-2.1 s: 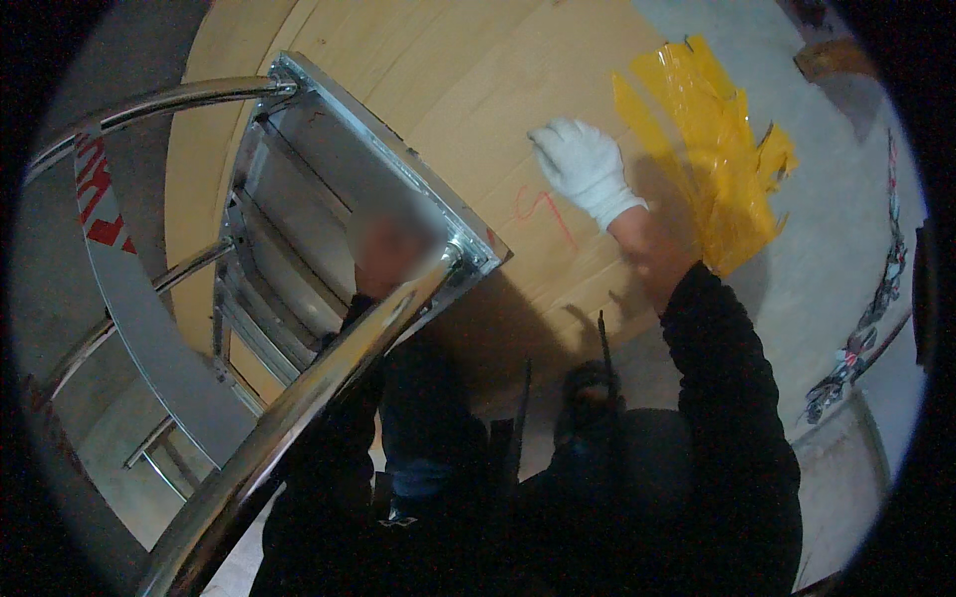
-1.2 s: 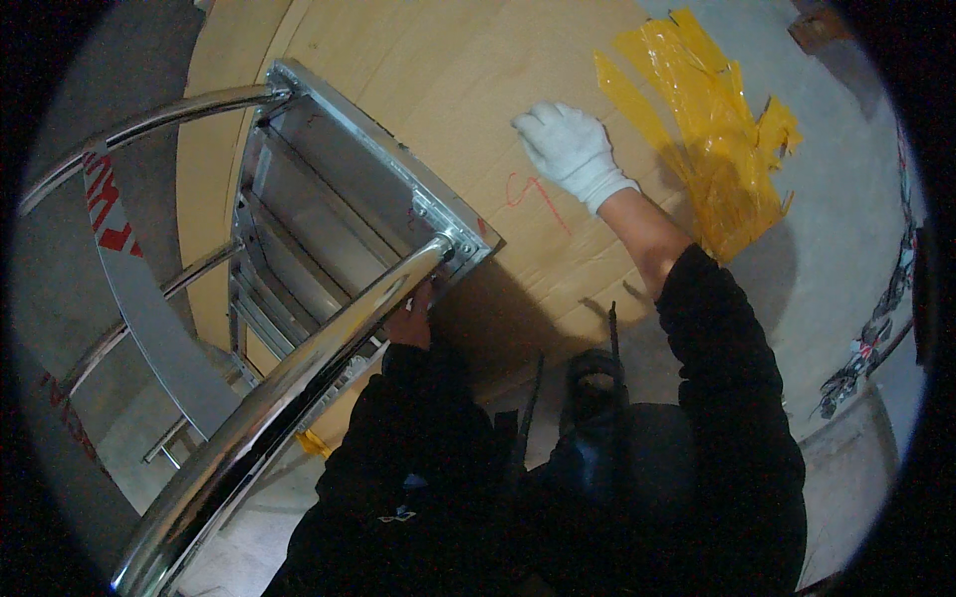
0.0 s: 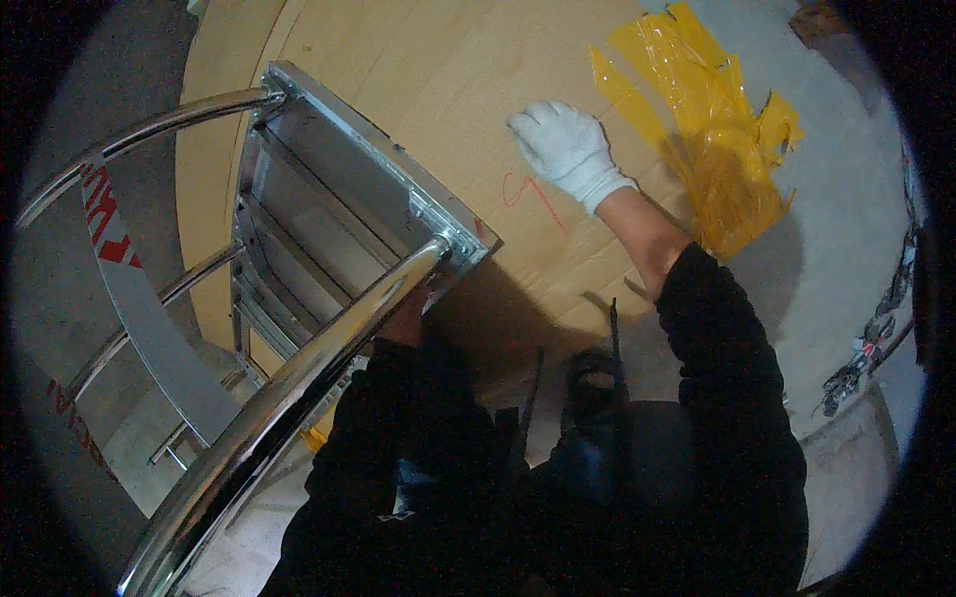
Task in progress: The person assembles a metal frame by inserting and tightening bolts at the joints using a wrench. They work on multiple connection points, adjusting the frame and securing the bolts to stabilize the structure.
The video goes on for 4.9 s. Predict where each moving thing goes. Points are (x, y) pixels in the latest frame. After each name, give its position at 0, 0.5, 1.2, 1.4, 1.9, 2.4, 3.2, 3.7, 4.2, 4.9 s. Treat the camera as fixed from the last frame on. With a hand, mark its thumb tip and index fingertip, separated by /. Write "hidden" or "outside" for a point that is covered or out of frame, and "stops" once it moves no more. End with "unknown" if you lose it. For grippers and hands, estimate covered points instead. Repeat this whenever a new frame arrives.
small metal wrench: hidden hidden hidden hidden hidden hidden (444, 270) (441, 275) (408, 304) hidden
left hand: (427, 291)/(421, 279) (429, 293)/(419, 281) (430, 286)/(421, 266) (433, 285)/(423, 264) (433, 294)/(423, 272) (433, 287)/(419, 265) (423, 264)/(436, 260) (429, 264)/(445, 263) (421, 293)/(406, 283) (423, 289)/(412, 273)

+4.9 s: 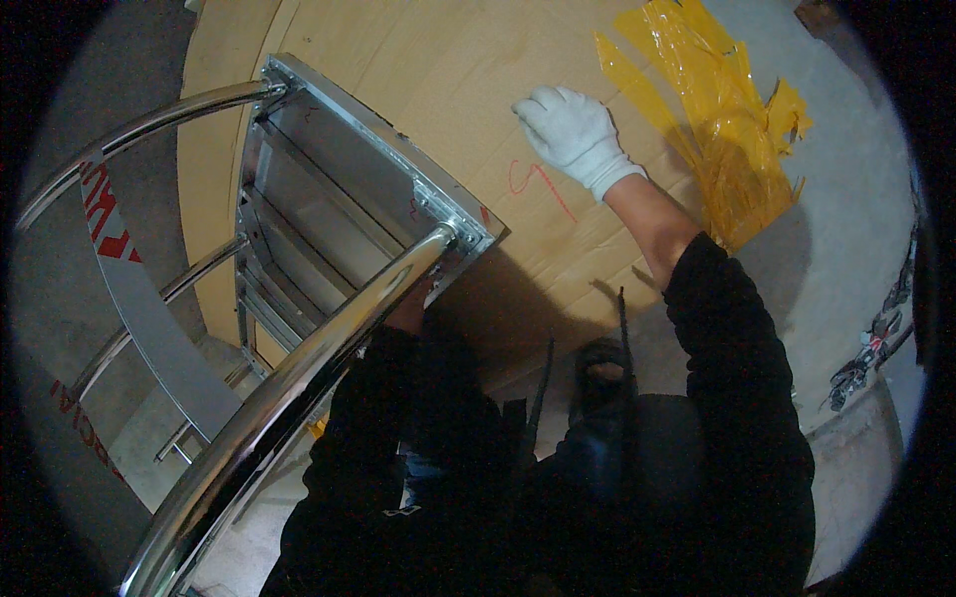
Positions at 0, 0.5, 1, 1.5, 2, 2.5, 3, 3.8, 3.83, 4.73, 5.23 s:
left hand: (430, 278)/(418, 263) (428, 277)/(415, 260) (429, 273)/(417, 258) (426, 277)/(415, 263) (424, 277)/(414, 264) (424, 277)/(414, 265) (425, 275)/(416, 263) (434, 279)/(426, 270) (436, 278)/(429, 271) (424, 258)/(437, 252) (425, 285)/(410, 266)

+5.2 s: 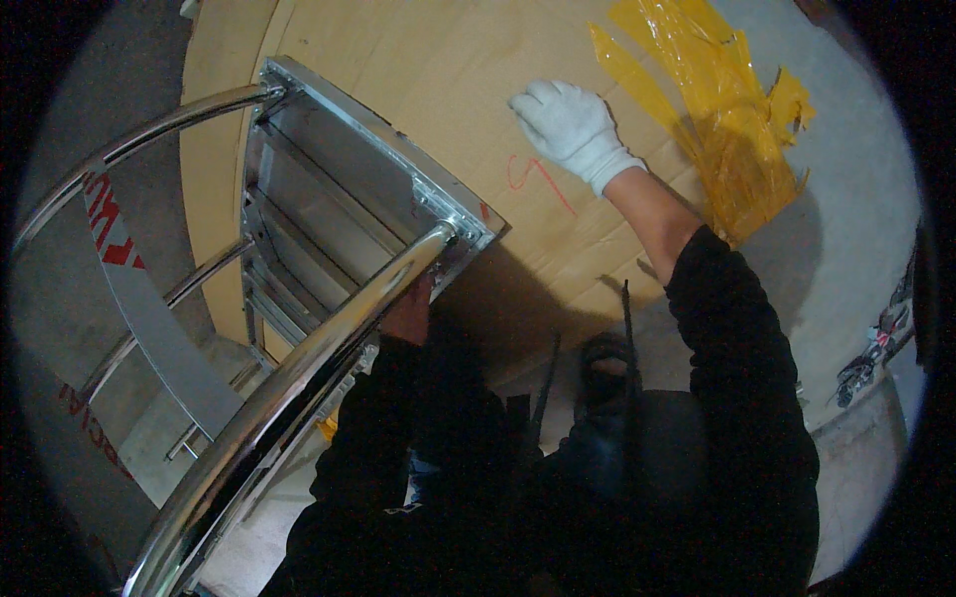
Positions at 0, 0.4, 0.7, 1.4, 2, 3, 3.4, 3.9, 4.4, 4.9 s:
small metal wrench: hidden hidden hidden hidden hidden hidden hidden hidden (440, 264) (421, 283)
left hand: (428, 283)/(412, 265) (430, 296)/(425, 275) (419, 286)/(414, 258) (420, 273)/(413, 248) (427, 274)/(421, 253) (424, 276)/(419, 262) (422, 278)/(418, 266) (430, 282)/(426, 274) (416, 266)/(426, 252) (439, 284)/(410, 262)

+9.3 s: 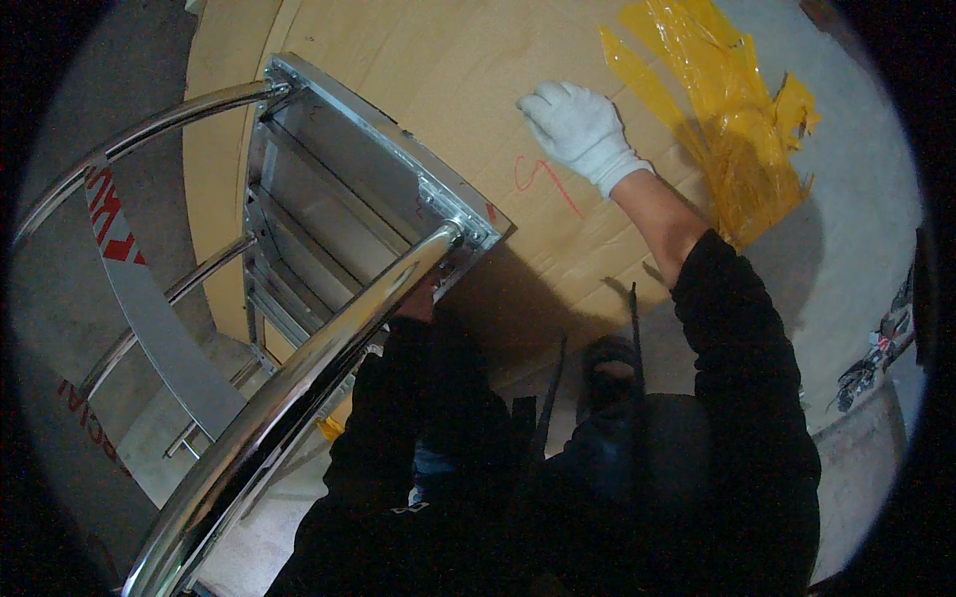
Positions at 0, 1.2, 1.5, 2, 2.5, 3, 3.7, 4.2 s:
left hand: (442, 267)/(425, 254) (447, 267)/(433, 252) (445, 267)/(432, 253) (380, 275)/(387, 271) (419, 215)/(410, 200) (428, 206)/(417, 191) (425, 196)/(415, 200) (424, 202)/(416, 200)

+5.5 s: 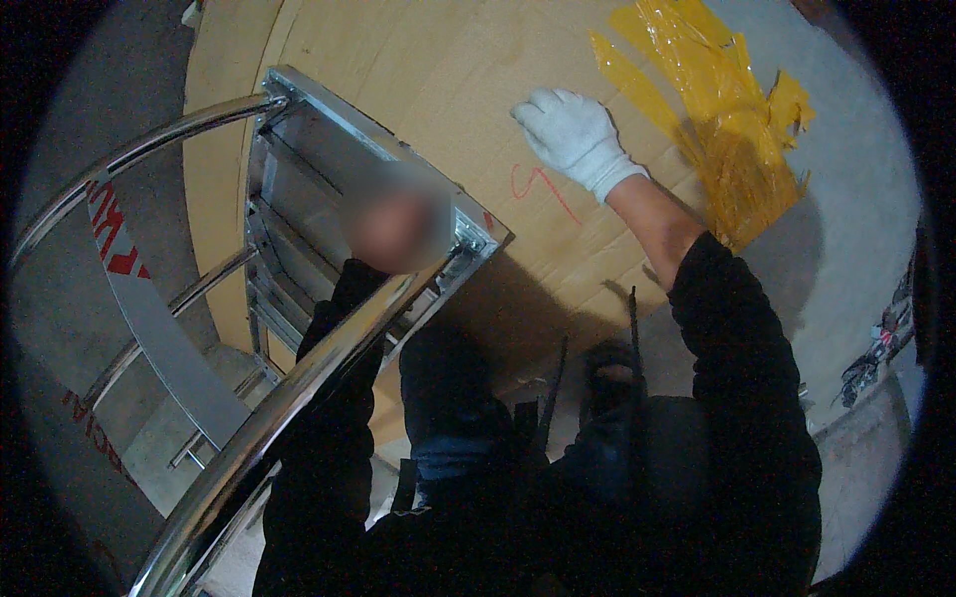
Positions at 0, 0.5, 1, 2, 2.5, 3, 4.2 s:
left hand: (421, 207)/(415, 202) (420, 203)/(417, 198) (421, 203)/(422, 198) (416, 203)/(414, 209) (424, 212)/(415, 205) (429, 206)/(425, 206) (375, 260)/(379, 259)

